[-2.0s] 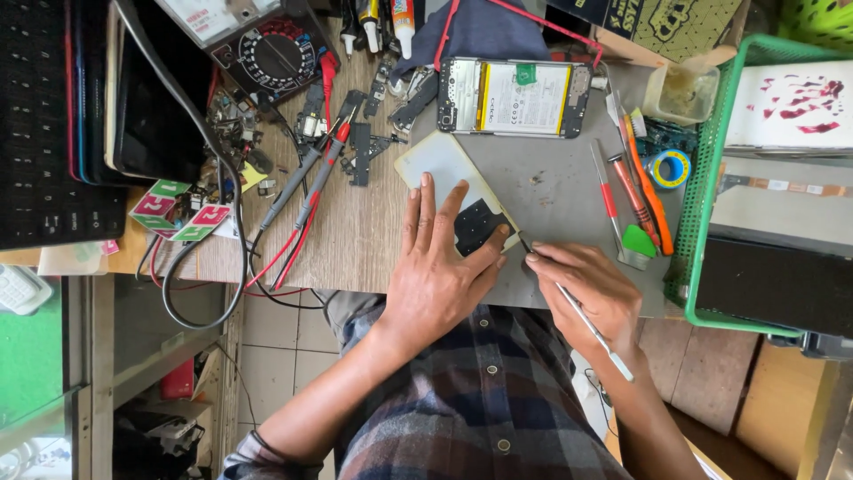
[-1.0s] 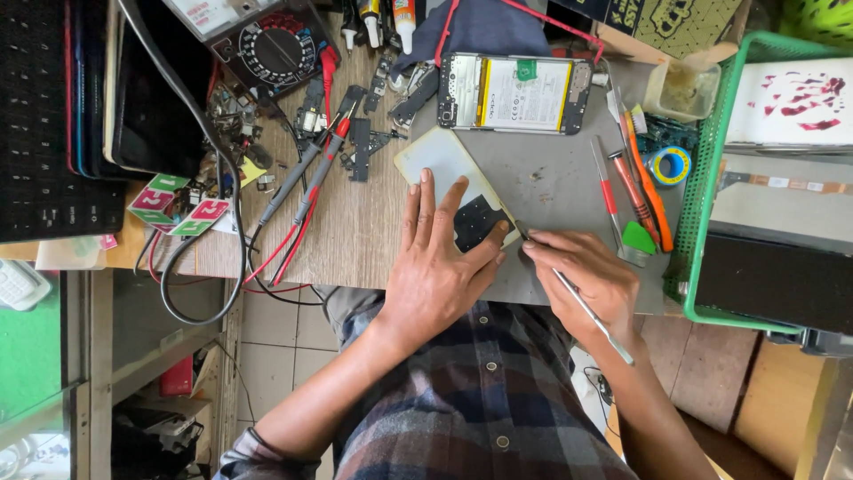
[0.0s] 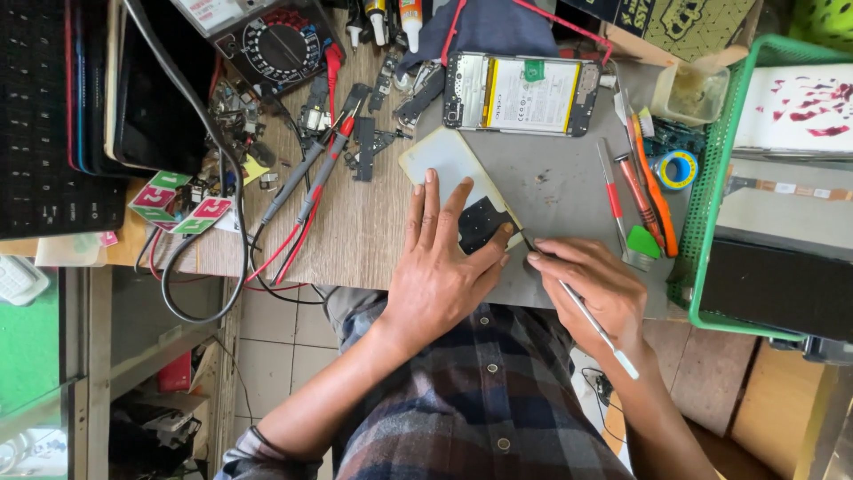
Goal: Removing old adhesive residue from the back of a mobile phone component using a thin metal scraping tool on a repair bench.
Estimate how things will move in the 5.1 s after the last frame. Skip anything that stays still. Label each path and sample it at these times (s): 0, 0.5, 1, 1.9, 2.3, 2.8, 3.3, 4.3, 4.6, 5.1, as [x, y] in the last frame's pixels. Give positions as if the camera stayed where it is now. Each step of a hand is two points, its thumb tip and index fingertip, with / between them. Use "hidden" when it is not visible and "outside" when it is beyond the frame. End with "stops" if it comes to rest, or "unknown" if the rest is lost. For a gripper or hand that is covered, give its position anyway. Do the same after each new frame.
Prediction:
thin metal scraping tool: [578, 303] [573, 300] [572, 299] [578, 305] [580, 308] [570, 311] [569, 310] [569, 302] [584, 294] [600, 307]
left hand: [506, 251]/[510, 232] [507, 253]/[511, 234] [505, 252]/[510, 235] [504, 251]/[510, 233] [506, 255]/[508, 240] [498, 258]/[514, 242] [490, 269]/[519, 243] [494, 267]/[516, 242] [495, 266]/[515, 244] [511, 267]/[526, 248]
right hand: [530, 257]/[529, 259] [530, 247]/[524, 248] [534, 255]/[524, 253] [537, 254]/[529, 258] [537, 265]/[534, 261] [535, 264]/[529, 264] [532, 267]/[525, 264] [533, 259]/[522, 256] [548, 257]/[549, 247] [552, 257]/[549, 246]

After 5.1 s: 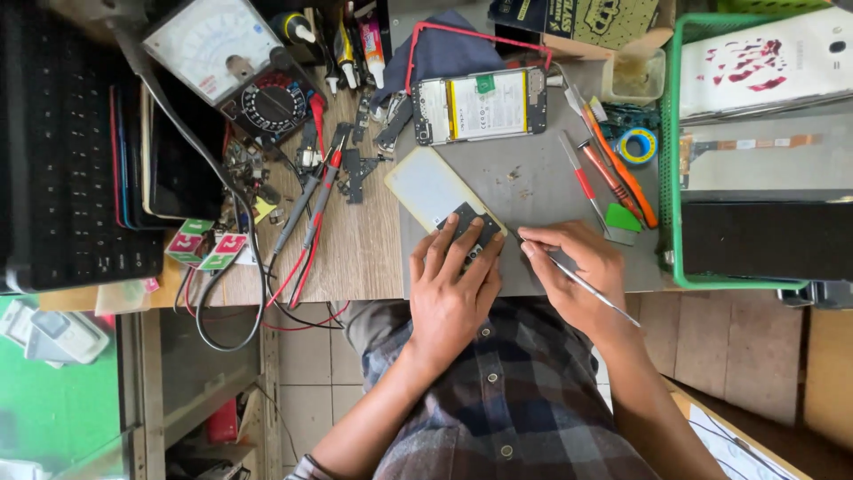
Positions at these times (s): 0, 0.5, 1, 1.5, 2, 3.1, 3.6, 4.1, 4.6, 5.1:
thin metal scraping tool: [577, 279] [571, 285] [559, 294] [581, 270] [549, 246] [512, 236] [511, 236] [507, 232] stops
left hand: [493, 256]/[503, 237] [484, 253]/[496, 242] [486, 258]/[496, 240] [480, 256]/[484, 238] [486, 252]/[491, 236] [483, 251]/[492, 228] stops
right hand: [526, 240]/[521, 230] [528, 248]/[521, 242] [525, 282]/[506, 265] [576, 272]/[536, 241] [558, 270]/[553, 217] [550, 284]/[518, 238] [546, 284]/[518, 239] [542, 279]/[513, 234] stops

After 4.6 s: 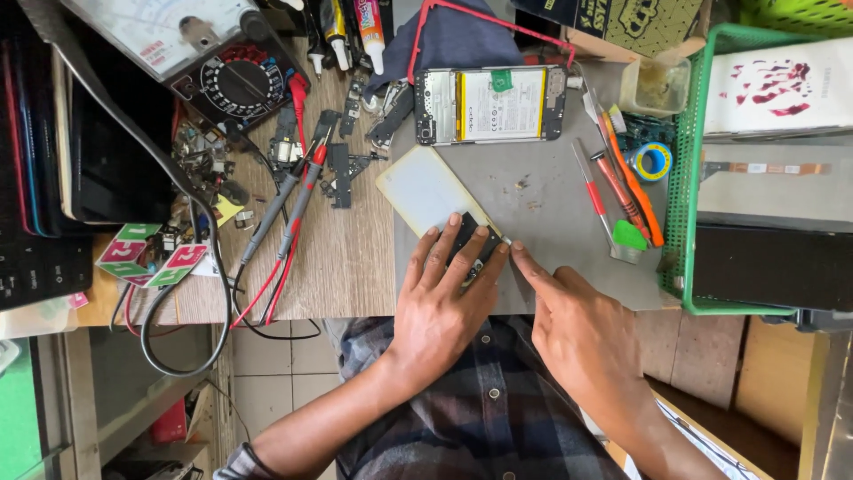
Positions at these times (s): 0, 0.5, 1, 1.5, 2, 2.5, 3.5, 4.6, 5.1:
thin metal scraping tool: [508, 243] [508, 242] [505, 240] [511, 245] [504, 240] [501, 231] [498, 224] [495, 225] [498, 232]
right hand: [546, 295]/[516, 247] [547, 294]/[516, 247] [543, 292]/[515, 244] [550, 294]/[520, 248] [541, 293]/[514, 244] [539, 282]/[511, 234] [534, 276]/[504, 227] [528, 272]/[499, 231] [531, 273]/[505, 237]

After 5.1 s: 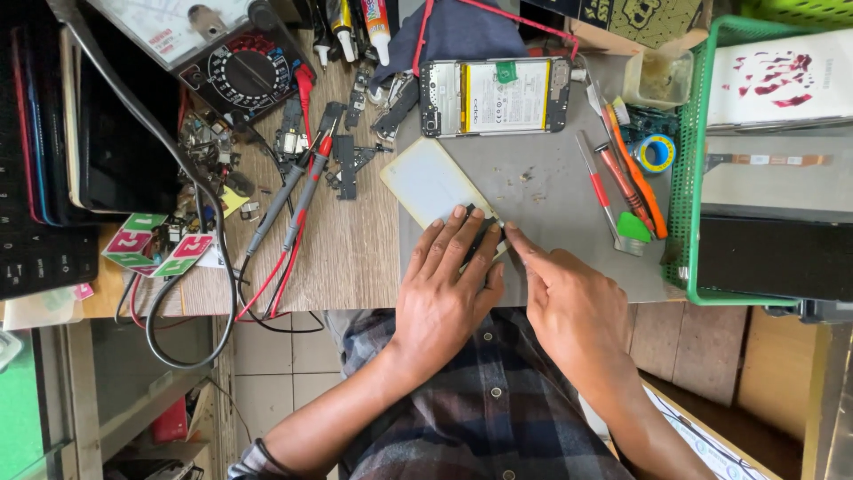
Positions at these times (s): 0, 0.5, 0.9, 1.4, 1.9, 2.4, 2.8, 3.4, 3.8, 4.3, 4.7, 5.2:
pale phone back cover with black patch: [445, 205] [442, 201] [442, 203] [448, 204] [445, 201] [447, 202] [447, 209] [446, 209] [443, 207] [441, 205] [451, 215] [458, 236]
thin metal scraping tool: [501, 224] [495, 216] [501, 210] [508, 225] [500, 217] [503, 195] [559, 203] [497, 219] [491, 216] [492, 215] [536, 200] [521, 181]
left hand: [499, 259]/[500, 229] [498, 257]/[497, 223] [497, 258]/[494, 223] [499, 260]/[500, 226] [500, 256]/[504, 224] [499, 256]/[501, 222] [496, 264]/[502, 215] [493, 271]/[498, 232] [489, 268]/[492, 231] [487, 259]/[489, 226] [509, 286]/[493, 239] [500, 242]/[462, 194]
right hand: [534, 264]/[508, 229] [530, 258]/[501, 219] [531, 245]/[507, 209] [539, 264]/[515, 228] [535, 265]/[503, 223] [529, 235]/[506, 197] [571, 228]/[559, 193] [533, 262]/[504, 223] [531, 267]/[495, 223] [530, 268]/[501, 219] [550, 227]/[537, 190] [504, 180]/[506, 176]

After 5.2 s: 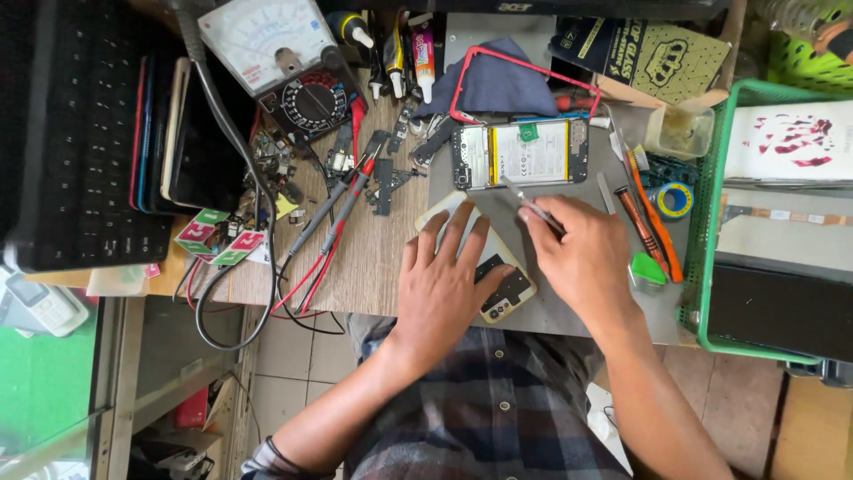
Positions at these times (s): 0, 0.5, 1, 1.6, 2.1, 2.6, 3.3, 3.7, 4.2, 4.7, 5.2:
pale phone back cover with black patch: [476, 256] [478, 264] [475, 278] [475, 284] [469, 282] stops
thin metal scraping tool: [540, 213] [528, 222] [510, 257] [499, 261] [494, 245] [495, 242] [494, 244] [493, 237] [492, 241] [492, 234] [492, 241]
left hand: [514, 266]/[483, 219] [515, 278]/[486, 231] [511, 303]/[487, 246] [507, 308]/[490, 271] [503, 298]/[488, 271] [499, 298]/[480, 248] [499, 296]/[485, 243] [496, 296]/[485, 246] [497, 294]/[484, 246] [496, 291]/[485, 243] [500, 297]/[484, 245]
right hand: [524, 211]/[526, 207] [539, 238]/[525, 212] [529, 287]/[508, 251] [530, 306]/[508, 264] [521, 297]/[498, 249] [519, 290]/[499, 248] [513, 286]/[496, 251] [510, 277]/[495, 243] [508, 281]/[495, 247] [512, 278]/[495, 240] [504, 278]/[496, 249]

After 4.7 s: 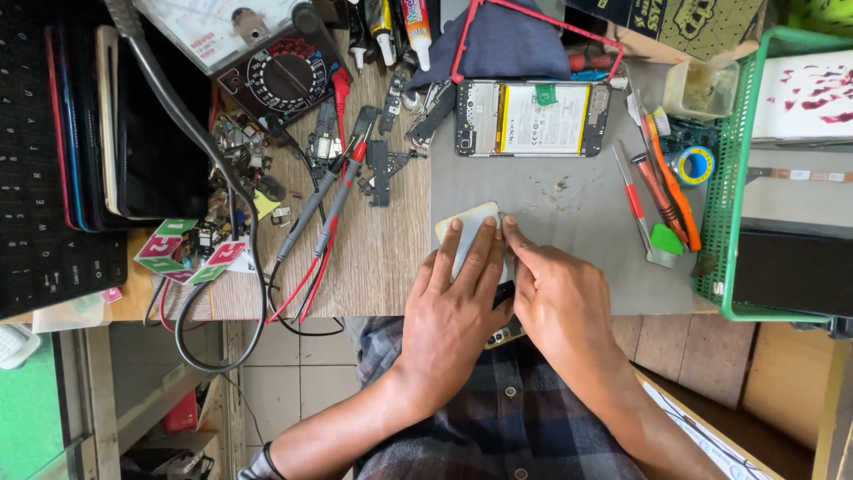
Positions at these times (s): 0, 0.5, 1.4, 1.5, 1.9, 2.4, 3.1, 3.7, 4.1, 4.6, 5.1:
pale phone back cover with black patch: [481, 275] [482, 274] [489, 278] [488, 281] [491, 286] [476, 274] [466, 269] [461, 263] stops
thin metal scraping tool: [503, 216] [505, 225] [514, 199] [531, 218] [532, 229] [534, 242] [523, 233] [526, 244] [521, 242] [521, 238] [517, 227]
left hand: [514, 280]/[502, 231] [519, 286]/[501, 233] [520, 301]/[501, 241] [517, 307]/[501, 247] [529, 301]/[513, 246] [502, 299]/[527, 251] [486, 277]/[524, 246] [493, 280]/[520, 255] [488, 278]/[518, 250] [497, 272]/[517, 248] [487, 278]/[517, 251]
right hand: [527, 263]/[505, 222] [522, 265]/[510, 234] [525, 237]/[516, 204] [535, 242]/[525, 208] [568, 268]/[548, 223] [559, 274]/[544, 247] [560, 271]/[529, 237] [551, 276]/[534, 250] [549, 275]/[527, 246] [557, 274]/[526, 242] [545, 261]/[523, 229]

